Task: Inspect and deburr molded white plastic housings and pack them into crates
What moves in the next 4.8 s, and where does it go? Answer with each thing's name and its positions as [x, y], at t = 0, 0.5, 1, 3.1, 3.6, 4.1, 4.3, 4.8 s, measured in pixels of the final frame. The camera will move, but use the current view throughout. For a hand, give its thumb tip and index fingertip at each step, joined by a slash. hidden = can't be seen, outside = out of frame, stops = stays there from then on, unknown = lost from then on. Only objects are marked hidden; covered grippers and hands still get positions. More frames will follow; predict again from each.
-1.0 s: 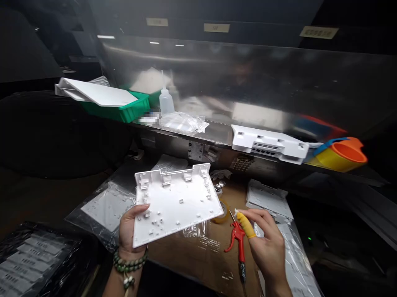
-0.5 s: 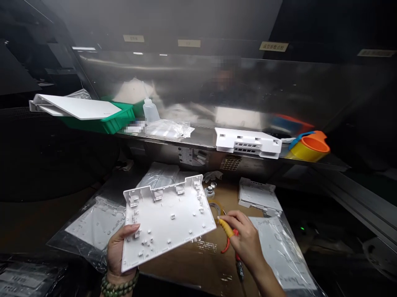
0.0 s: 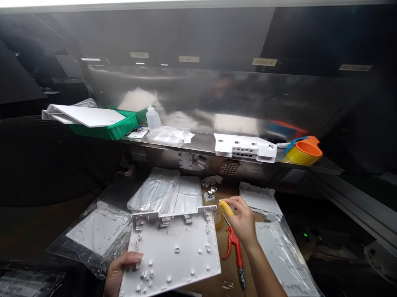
white plastic housing: [172, 252] [170, 252] [179, 246] hidden hidden [195, 278] [232, 274] [259, 284]
red air blow gun: [234, 245] [234, 245] [234, 245] hidden [203, 261] [228, 232] stops
small white wipe: [221, 202] [209, 213] [195, 225] hidden hidden hidden hidden hidden
left hand: [147, 257]/[150, 230] [172, 252]/[166, 218] [184, 256]/[181, 223] unknown
right hand: [228, 208]/[220, 203] [216, 220]/[211, 215] [202, 228]/[196, 222] unknown

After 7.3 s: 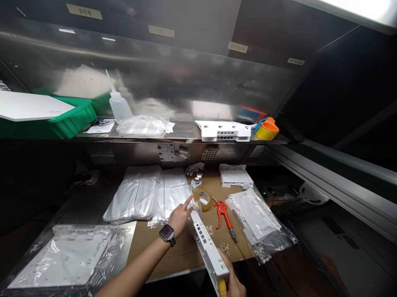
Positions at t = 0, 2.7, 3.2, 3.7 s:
white plastic housing: [209, 246] [268, 205] stops
white plastic housing: hidden outside [253, 203] [210, 227]
clear plastic bag: [176, 196] [288, 215] stops
right hand: [225, 279]/[220, 250] outside [307, 218]/[298, 204] [258, 212]/[255, 203]

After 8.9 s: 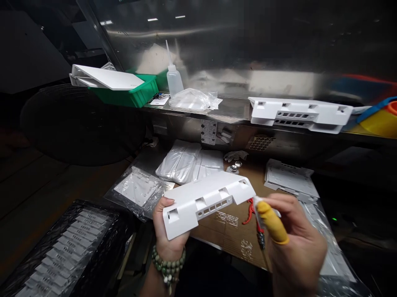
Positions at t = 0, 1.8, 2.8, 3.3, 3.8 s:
white plastic housing: [208, 200] [213, 207] [205, 201] [187, 193] [191, 188]
small white wipe: [256, 200] hidden [243, 171] [230, 170] [197, 200]
left hand: [176, 197]/[181, 188] [158, 203]/[183, 183] [186, 210]/[186, 207] [176, 207]/[176, 200] [187, 206]/[192, 198]
right hand: [255, 207]/[260, 204] [266, 194]/[260, 188] [247, 173]/[244, 171] [231, 169]/[234, 168] [206, 198]/[204, 195]

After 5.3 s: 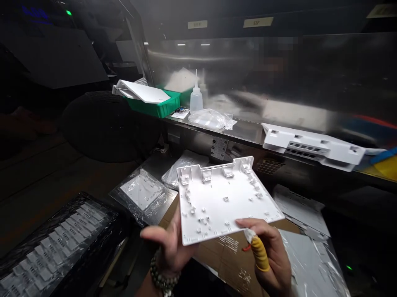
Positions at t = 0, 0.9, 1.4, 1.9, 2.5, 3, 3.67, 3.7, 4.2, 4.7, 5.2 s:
white plastic housing: [225, 200] [216, 210] [214, 207] [193, 211] [195, 223] [200, 230] [208, 227] [207, 228] [209, 240] [240, 264] [286, 291]
small white wipe: [249, 234] [194, 254] [189, 250] [257, 219] [249, 191] [252, 197] [218, 210] [218, 208] hidden hidden hidden
left hand: [159, 208]/[204, 198] [201, 199]/[202, 186] [190, 202]/[189, 187] [156, 201]/[175, 191] [162, 217]/[164, 197] [183, 225]/[175, 200] [208, 229]/[204, 205] [208, 228]/[203, 205] [180, 223]/[180, 206] [211, 232]/[209, 243] [218, 222]/[218, 216]
right hand: [253, 242]/[252, 235] [209, 258]/[200, 246] [204, 248]/[200, 241] [263, 231]/[255, 222] [264, 199]/[256, 193] [259, 208]/[250, 199] [229, 216]/[224, 209] [229, 213]/[224, 207] [240, 210]/[240, 208] [273, 267]/[261, 260] outside

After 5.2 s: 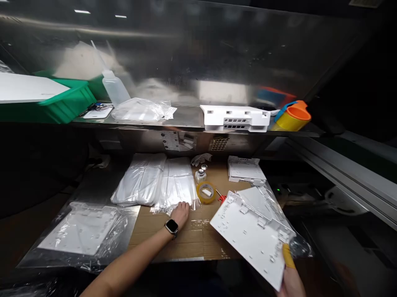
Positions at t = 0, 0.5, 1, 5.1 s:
white plastic housing: [251, 237] [249, 228] [206, 210] [289, 220]
clear plastic bag: [178, 185] [179, 185] [177, 185] [299, 232]
left hand: [192, 213]/[190, 207] [187, 202]/[186, 199] [192, 201]/[190, 199] [223, 187]/[217, 177]
right hand: [281, 243]/[267, 235] [279, 240]/[268, 232] [215, 226]/[216, 220] outside

